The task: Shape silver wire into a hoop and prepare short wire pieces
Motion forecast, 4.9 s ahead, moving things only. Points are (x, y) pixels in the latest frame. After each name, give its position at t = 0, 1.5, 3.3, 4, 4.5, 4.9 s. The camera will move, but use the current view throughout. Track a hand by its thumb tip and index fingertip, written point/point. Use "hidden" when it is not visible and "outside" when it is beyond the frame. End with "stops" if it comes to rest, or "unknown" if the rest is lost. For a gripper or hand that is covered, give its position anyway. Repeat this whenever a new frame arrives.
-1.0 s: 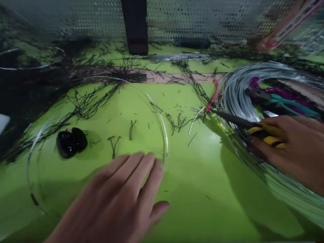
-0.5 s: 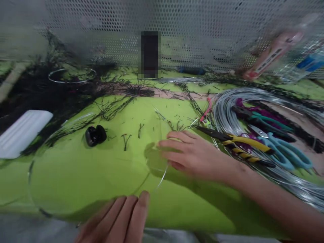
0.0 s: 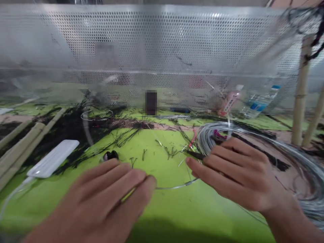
silver wire hoop: (159, 159) (171, 157) (162, 147) (165, 126) (165, 126) (164, 123)
right hand: (193, 166)/(190, 165) (172, 174)/(169, 175) (183, 139)/(178, 143) (168, 130)/(166, 134) (168, 133)/(166, 139) (171, 129)/(164, 130)

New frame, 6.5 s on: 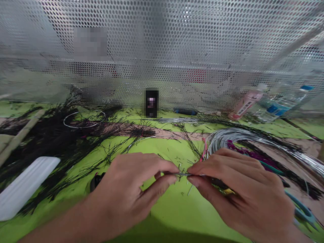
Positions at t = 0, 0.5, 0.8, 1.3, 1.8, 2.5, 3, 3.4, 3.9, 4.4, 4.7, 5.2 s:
left hand: (171, 174)/(177, 175) (163, 160)/(163, 162) (160, 181)/(168, 182) (165, 191)/(182, 186) (174, 195)/(180, 194) (179, 177)/(196, 186) (177, 181)/(170, 190) (176, 197)/(174, 194) (164, 177)/(172, 189) (171, 189)/(174, 193) (169, 182)/(171, 195) (178, 188)/(182, 155)
right hand: (193, 170)/(191, 180) (207, 163)/(204, 170) (206, 170)/(203, 182) (198, 179)/(194, 192) (192, 182)/(186, 191) (194, 176)/(191, 192) (183, 183)/(177, 193) (186, 182)/(178, 193) (184, 178)/(180, 191) (190, 187)/(190, 204) (189, 189)/(184, 203) (192, 190)/(194, 207)

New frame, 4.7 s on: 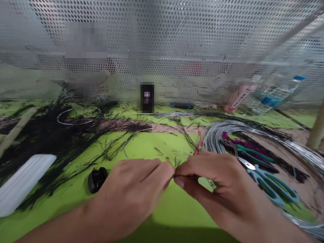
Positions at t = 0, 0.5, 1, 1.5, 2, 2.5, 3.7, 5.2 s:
left hand: (162, 171)/(165, 183) (170, 176)/(174, 145) (170, 171)/(174, 156) (168, 168)/(176, 182) (167, 182)/(169, 175) (160, 181)/(173, 188) (162, 168)/(175, 159) (176, 184)/(174, 179)
right hand: (181, 177)/(175, 189) (183, 177)/(184, 193) (179, 172)/(175, 186) (177, 166)/(177, 181) (180, 175)/(177, 187) (181, 177)/(177, 190) (176, 175)/(175, 189) (179, 175)/(177, 191)

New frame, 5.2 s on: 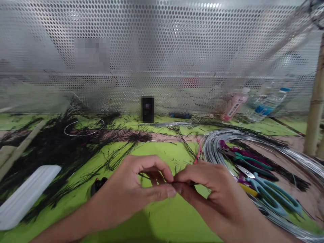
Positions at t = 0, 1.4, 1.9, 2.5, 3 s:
left hand: (174, 191)/(172, 186) (166, 177)/(167, 188) (172, 181)/(171, 189) (167, 180)/(164, 194) (174, 184)/(173, 195)
right hand: (177, 182)/(176, 198) (188, 188)/(175, 181) (180, 178)/(177, 186) (175, 181)/(174, 183) (173, 183)/(187, 203)

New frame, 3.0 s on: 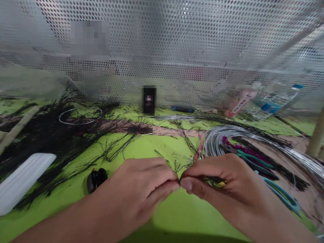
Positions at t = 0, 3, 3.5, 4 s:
silver wire hoop: (175, 160) (170, 164) (169, 162) (167, 165)
right hand: (176, 179)/(191, 202) (191, 182)/(186, 186) (200, 187)/(178, 186) (197, 195)/(188, 194)

